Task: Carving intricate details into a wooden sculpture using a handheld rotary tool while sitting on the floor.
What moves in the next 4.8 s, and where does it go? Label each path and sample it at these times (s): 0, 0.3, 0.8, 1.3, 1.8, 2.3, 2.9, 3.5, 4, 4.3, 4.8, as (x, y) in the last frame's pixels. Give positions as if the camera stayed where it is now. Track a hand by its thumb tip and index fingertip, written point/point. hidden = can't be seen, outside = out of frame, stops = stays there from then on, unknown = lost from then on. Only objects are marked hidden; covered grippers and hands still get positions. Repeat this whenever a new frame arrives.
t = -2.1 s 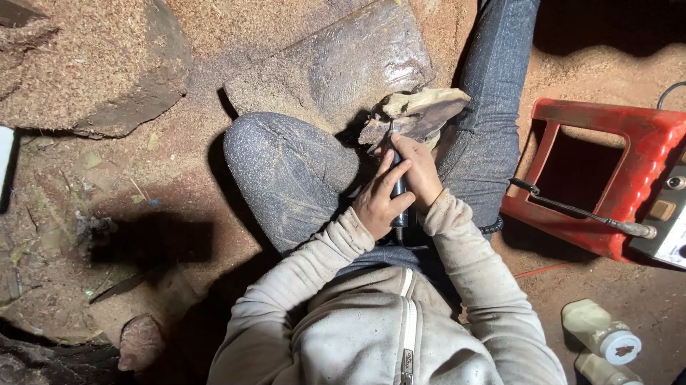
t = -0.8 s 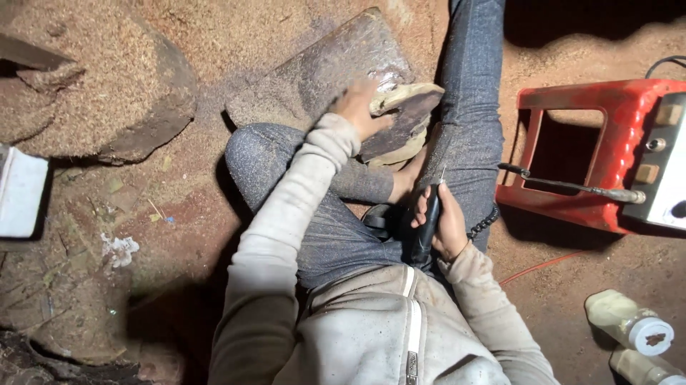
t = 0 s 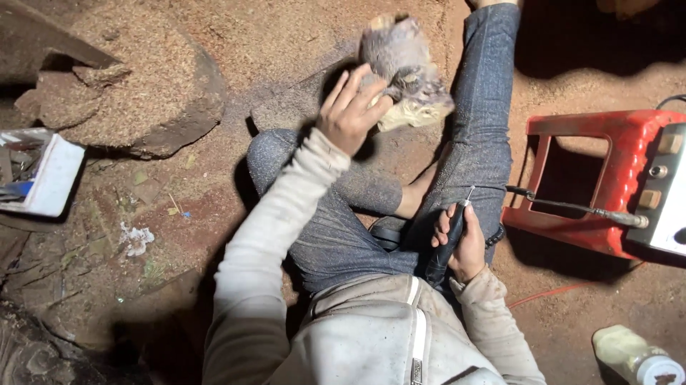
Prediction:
carved wooden sculpture: (405, 75) (395, 77) (415, 128) (410, 135) stops
black handheld rotary tool: (450, 235) (438, 232) (430, 236) (416, 231) (394, 210) (372, 203) (376, 201) (374, 201) (373, 199) (370, 202) (369, 204)
left hand: (382, 93)/(389, 95) (386, 105)/(385, 109) (393, 153)/(395, 140) (393, 167)/(391, 142) (399, 240)/(381, 207) (366, 215)/(369, 189) (366, 214)/(370, 188) (365, 215)/(368, 189) (365, 213)/(368, 186) (364, 215)/(366, 189) (366, 220)/(366, 194)
right hand: (472, 206)/(453, 212) (458, 199)/(439, 204) (449, 210)/(427, 206) (418, 201)/(408, 189) (392, 182)/(396, 166) (386, 177)/(381, 174) (387, 176)/(384, 173) (381, 176)/(381, 170) (380, 173)/(379, 172) (373, 176)/(376, 172) (370, 177)/(372, 167)

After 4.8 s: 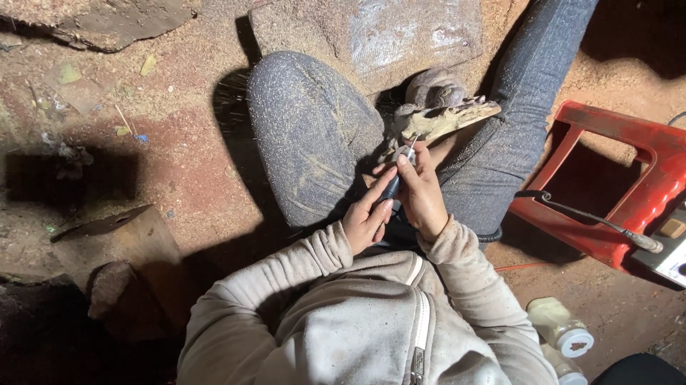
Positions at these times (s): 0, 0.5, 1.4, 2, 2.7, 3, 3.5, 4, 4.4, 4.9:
black handheld rotary tool: (392, 183) (394, 182) (399, 180) (396, 181) (393, 184) (393, 187) (421, 191) (422, 187) (427, 182) (427, 180)
left hand: (386, 201)/(392, 170) (389, 198)/(394, 167) (394, 197)/(400, 164) (390, 198)/(397, 166) (387, 201)/(393, 170) (387, 204)/(393, 173) (421, 221)/(415, 178) (433, 212)/(427, 186) (440, 209)/(432, 204) (436, 209)/(431, 205)
right hand: (403, 153)/(403, 139) (406, 151)/(405, 143) (416, 149)/(410, 144) (412, 153)/(413, 138) (406, 157)/(409, 137) (408, 161)/(406, 143) (427, 173)/(418, 163) (413, 171)/(420, 169) (420, 164)/(426, 162) (420, 163)/(427, 162)

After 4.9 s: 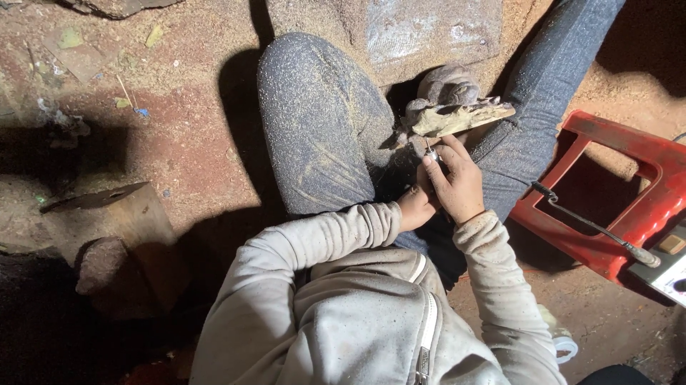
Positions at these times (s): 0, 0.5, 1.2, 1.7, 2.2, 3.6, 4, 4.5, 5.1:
left hand: (435, 207)/(431, 203) (434, 208)/(431, 201) (433, 205)/(422, 203) (436, 200)/(432, 194) (430, 199)/(423, 198) (433, 195)/(430, 193) (429, 196)/(427, 184) (428, 195)/(423, 194) (427, 193)/(423, 190)
right hand: (427, 159)/(434, 158) (424, 162)/(431, 158) (423, 157)/(432, 152) (421, 152)/(431, 147) (419, 149)/(429, 146) (419, 148)/(429, 144) (419, 146)/(427, 142) stops

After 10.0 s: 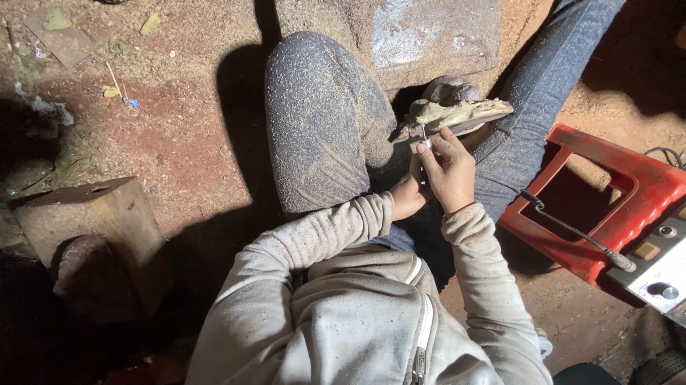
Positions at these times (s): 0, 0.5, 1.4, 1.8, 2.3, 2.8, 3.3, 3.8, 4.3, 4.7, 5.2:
left hand: (423, 196)/(422, 186) (426, 193)/(428, 177) (431, 196)/(430, 187) (430, 196)/(433, 183) (429, 193)/(430, 169) (430, 195)/(432, 183) (422, 199)/(424, 180) (428, 197)/(430, 182) (438, 189)/(425, 165) (435, 192)/(422, 166) (434, 192)/(421, 161)

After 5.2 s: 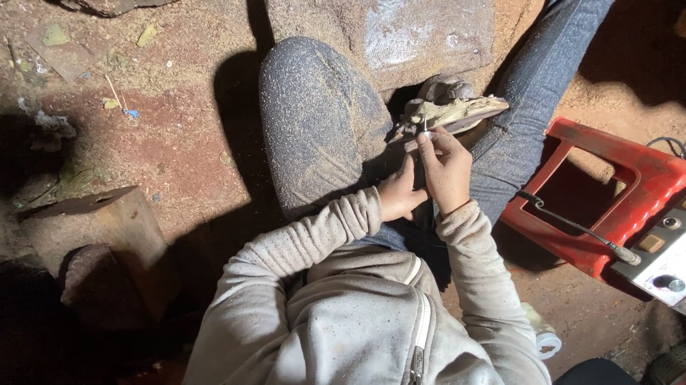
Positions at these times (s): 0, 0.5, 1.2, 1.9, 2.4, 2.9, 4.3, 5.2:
black handheld rotary tool: (420, 168) (419, 168) (420, 172) (422, 171) (422, 171) (423, 170) (428, 171) (401, 145)
left hand: (430, 190)/(417, 160) (427, 191)/(409, 155) (429, 195)/(415, 161) (426, 196)/(414, 160) (426, 196)/(415, 158) (428, 194)/(419, 157) (423, 198)/(412, 161) (395, 157)/(418, 118)
right hand: (420, 138)/(421, 141) (417, 135)/(419, 141) (418, 147)/(421, 149) (423, 148)/(425, 149) (423, 145)/(426, 147) (425, 145)/(427, 145) (431, 147)/(427, 148) (433, 129)/(415, 131)

